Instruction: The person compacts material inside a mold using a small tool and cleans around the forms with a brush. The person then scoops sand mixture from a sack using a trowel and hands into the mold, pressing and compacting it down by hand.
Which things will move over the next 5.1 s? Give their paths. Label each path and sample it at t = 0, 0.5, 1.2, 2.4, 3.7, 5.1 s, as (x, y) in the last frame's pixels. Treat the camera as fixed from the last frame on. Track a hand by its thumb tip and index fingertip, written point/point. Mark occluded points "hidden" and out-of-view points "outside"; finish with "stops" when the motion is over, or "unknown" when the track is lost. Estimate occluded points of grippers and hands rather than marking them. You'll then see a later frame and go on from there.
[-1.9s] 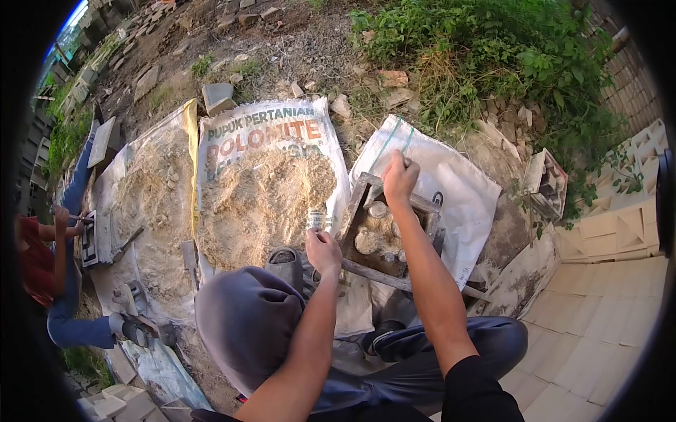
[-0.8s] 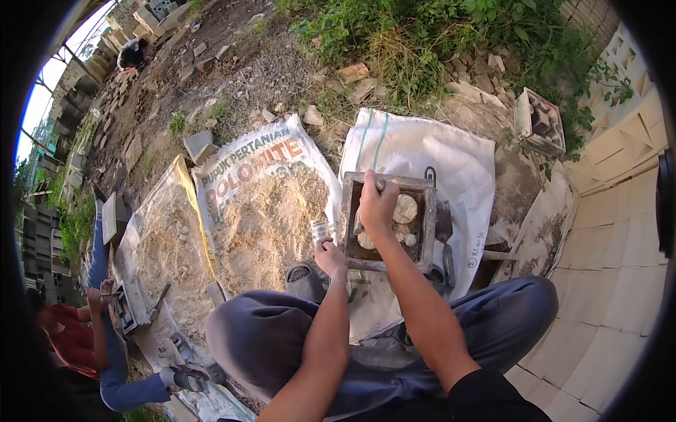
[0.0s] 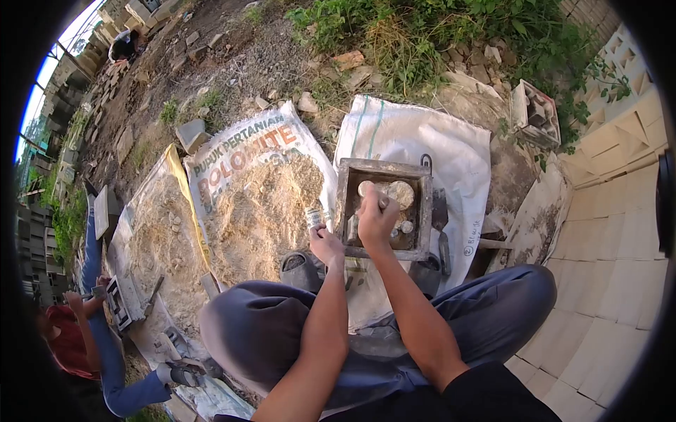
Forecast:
small hammer-like tamping tool with green neck: (379, 204) (376, 187) (370, 143) (373, 216) (376, 150) (368, 217)
right hand: (371, 185)/(367, 211) (369, 177)/(366, 200) (364, 131)/(364, 150) (369, 196)/(363, 217) (368, 136)/(361, 157) (368, 192)/(359, 219)

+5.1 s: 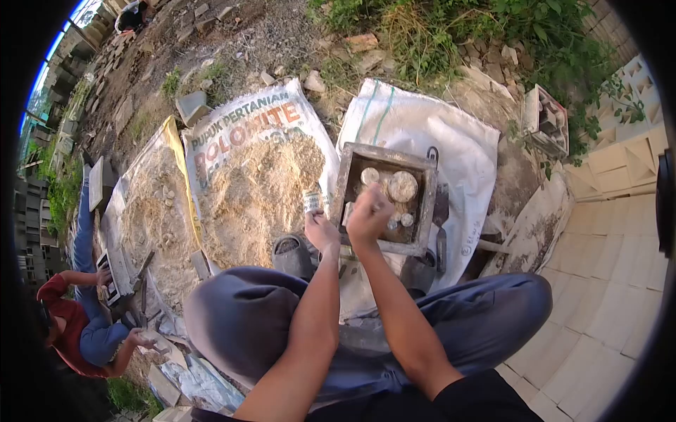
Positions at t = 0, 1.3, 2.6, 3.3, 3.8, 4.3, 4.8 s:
small hammer-like tamping tool with green neck: (371, 209) (405, 207) (410, 181) (409, 169) (410, 162) (429, 160) (394, 186)
right hand: (372, 183)/(360, 209) (404, 184)/(402, 207) (404, 159)/(402, 184) (407, 145)/(400, 169) (407, 146)/(402, 167) (429, 138)/(418, 168) (385, 161)/(393, 186)

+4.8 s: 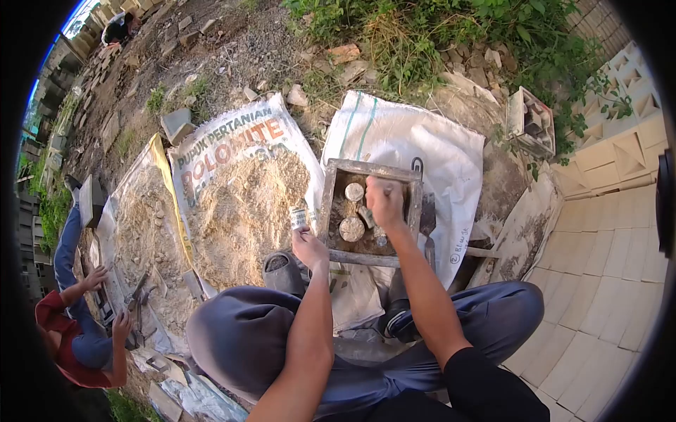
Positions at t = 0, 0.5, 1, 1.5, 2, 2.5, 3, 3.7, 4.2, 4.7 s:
small hammer-like tamping tool with green neck: (378, 203) (384, 202) (362, 208) (363, 197) (369, 200) (365, 188) (358, 187) (373, 194) (369, 192) (389, 172)
right hand: (369, 178)/(377, 202) (416, 167)/(398, 195) (371, 185)/(367, 208) (372, 176)/(369, 199) (379, 174)/(376, 201) (375, 165)/(362, 177) (349, 181)/(349, 187) (382, 168)/(376, 175) (370, 171)/(367, 172) (380, 157)/(380, 159)

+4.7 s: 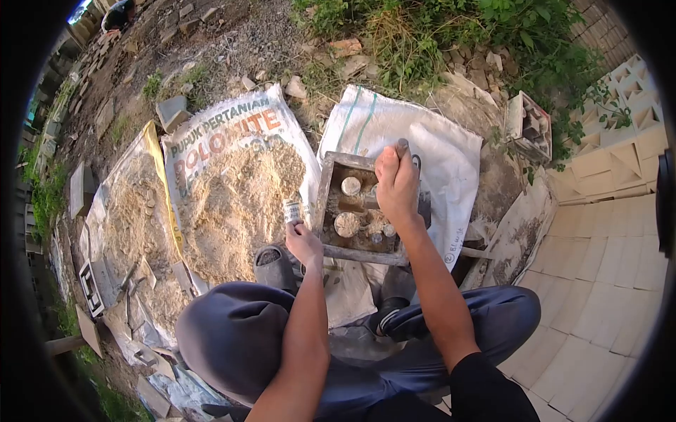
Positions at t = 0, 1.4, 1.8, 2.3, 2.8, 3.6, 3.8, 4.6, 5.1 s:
small hammer-like tamping tool with green neck: (391, 167) (404, 221) (409, 225) (441, 230) (482, 280) (475, 266) (456, 264) (399, 236) (422, 225)
left hand: (297, 225)/(301, 223) (299, 224)/(302, 222) (297, 222)/(300, 220) (375, 241)/(335, 220) (382, 247)/(379, 235) (381, 242)/(385, 234) (377, 249)/(378, 235) (372, 248)/(355, 213) (371, 245)/(363, 230)
right hand: (383, 150)/(382, 153) (427, 203)/(418, 217) (430, 192)/(419, 210) (479, 188)/(461, 213) (526, 233)/(504, 263) (518, 222)/(496, 242) (510, 218)/(481, 235) (404, 214)/(396, 238) (425, 203)/(410, 218)

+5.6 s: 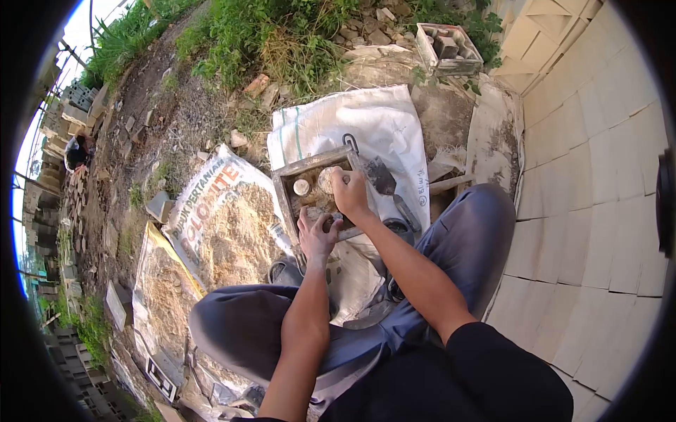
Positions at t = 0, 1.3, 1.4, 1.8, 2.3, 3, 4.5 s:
small hammer-like tamping tool with green neck: (345, 184) (354, 201) (354, 207) (354, 210) (347, 197) (345, 196) (365, 190)
left hand: (339, 222)/(329, 217) (313, 246)/(296, 237) (308, 250)/(293, 244) (330, 252)/(322, 241) (321, 230)/(304, 209) (327, 225)/(317, 205) (326, 226)/(302, 210)
right hand: (335, 167)/(336, 183) (348, 177)/(350, 198) (351, 184)/(353, 205) (350, 185)/(354, 206) (335, 172)/(344, 194) (335, 178)/(342, 196) (357, 171)/(364, 192)

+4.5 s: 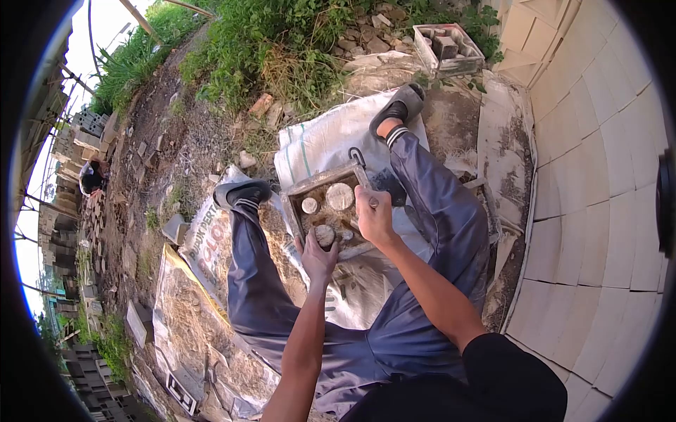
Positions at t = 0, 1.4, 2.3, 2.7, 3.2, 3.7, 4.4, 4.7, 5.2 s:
small hammer-like tamping tool with green neck: (369, 207) (355, 213) (354, 204) (346, 206) (348, 207) (342, 217) (319, 189) (345, 195) (347, 190)
left hand: (336, 243)/(312, 229) (335, 235)/(324, 219) (329, 224)/(327, 216) (320, 217)/(316, 212) (331, 223)/(331, 223) (323, 221)/(321, 215) (336, 233)/(334, 222) (348, 244)/(342, 230) (353, 237)/(337, 225)
right hand: (358, 189)/(368, 208) (347, 197)/(355, 213) (351, 183)/(355, 205) (349, 177)/(356, 200) (344, 187)/(354, 208) (342, 195)/(353, 215) (313, 153)/(338, 171) (342, 160)/(352, 184) (348, 163)/(357, 188)

